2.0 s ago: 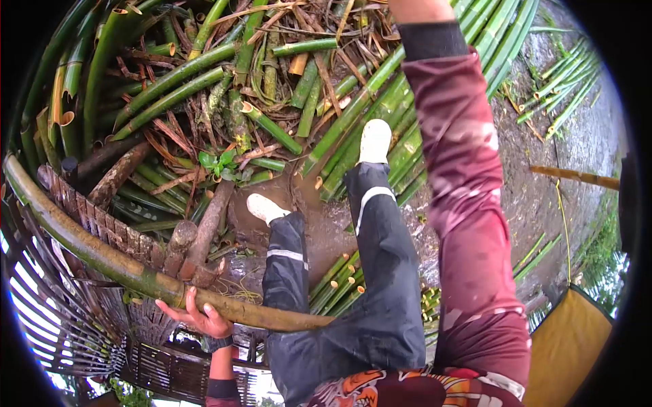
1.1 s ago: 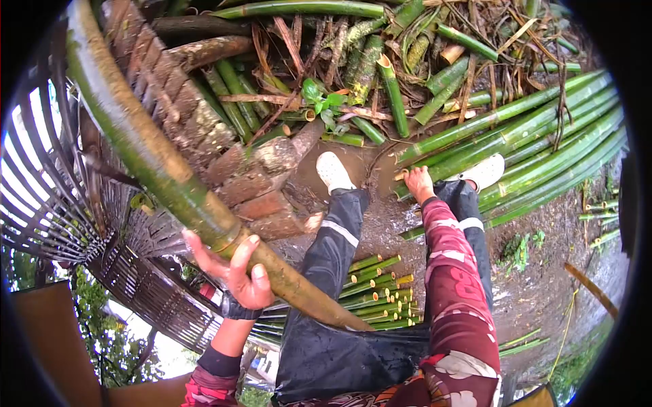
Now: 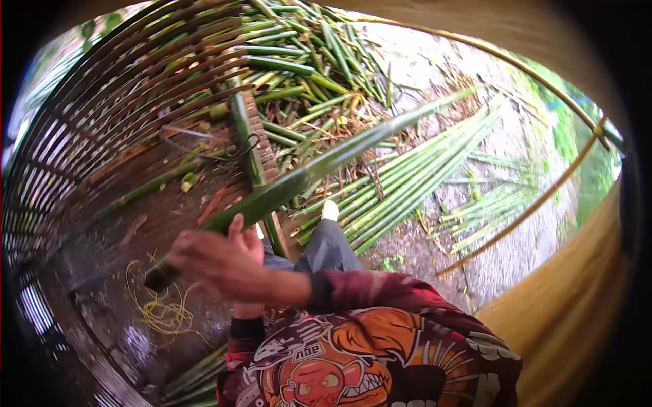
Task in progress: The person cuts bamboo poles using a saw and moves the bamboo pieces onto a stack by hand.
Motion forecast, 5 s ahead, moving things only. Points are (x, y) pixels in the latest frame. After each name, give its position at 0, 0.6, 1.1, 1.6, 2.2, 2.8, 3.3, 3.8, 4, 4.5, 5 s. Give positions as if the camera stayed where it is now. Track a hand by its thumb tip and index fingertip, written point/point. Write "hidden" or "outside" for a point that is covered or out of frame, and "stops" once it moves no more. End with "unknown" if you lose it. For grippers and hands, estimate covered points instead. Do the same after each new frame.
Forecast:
long green bamboo pole: (336, 158) (186, 273) (154, 332) (145, 314) (131, 306) (159, 259) (205, 207) (163, 202) (157, 203) (203, 164) (222, 157)
metal bow saw: (209, 148) (209, 148) (209, 148) (209, 148) (209, 148) (209, 148) (209, 148) (209, 148) (198, 147) (205, 140) (243, 159)
left hand: (238, 221)/(234, 208) (138, 366)/(128, 345) (122, 318)/(126, 316) (100, 317)/(116, 313) (146, 258)/(159, 254) (143, 235)/(148, 255) (216, 209)/(206, 189) (214, 178)/(214, 177) (215, 174)/(215, 173) (211, 174)/(211, 166) (216, 178)/(209, 165)
right hand: (207, 269)/(188, 241) (325, 178)/(317, 162) (337, 192)/(317, 156) (318, 182)/(313, 169) (300, 226)/(281, 203) (293, 216)/(279, 199) (279, 191)/(268, 174) (242, 158)/(231, 146) (244, 151)/(240, 145) (257, 162)/(253, 152) (255, 191)/(256, 188)

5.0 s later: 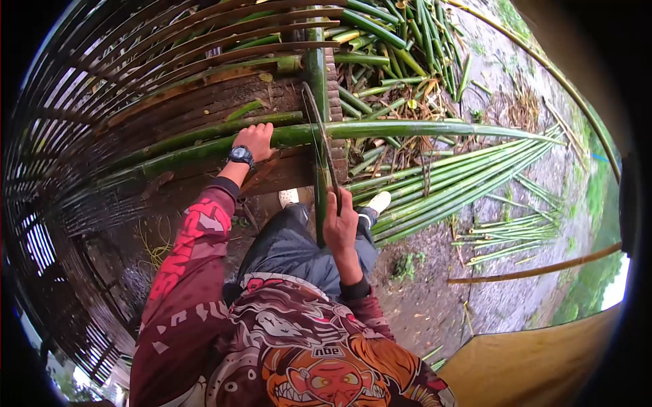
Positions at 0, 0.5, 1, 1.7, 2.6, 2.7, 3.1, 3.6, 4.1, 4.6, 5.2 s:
long green bamboo pole: (295, 135) (293, 135) (294, 136) (318, 151) (327, 168) stops
metal bow saw: (322, 142) (321, 141) (326, 170) (376, 187) (393, 179) (393, 179) (380, 144) (378, 138) (379, 137) (379, 139) (380, 148)
left hand: (273, 148)/(268, 130) (274, 147)/(268, 131) (274, 149)/(268, 129) (301, 161)/(299, 144) (316, 179)/(300, 163) stops
right hand: (334, 195)/(335, 189) (324, 182)/(326, 177) (330, 216)/(332, 207) (370, 237)/(372, 229) (391, 216)/(389, 211) (392, 218)/(390, 213) (379, 184)/(377, 177) (378, 175)/(376, 169) (378, 170)/(378, 166) (378, 165)/(378, 164) (381, 187)/(382, 183)

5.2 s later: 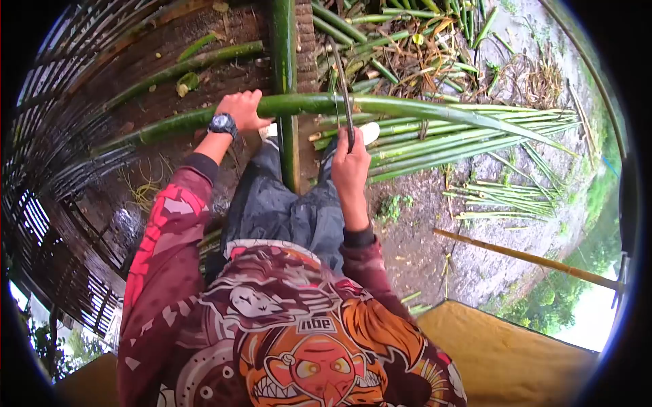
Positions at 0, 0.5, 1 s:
left hand: (271, 121)/(255, 102) (252, 108)/(252, 93) (257, 109)/(254, 89)

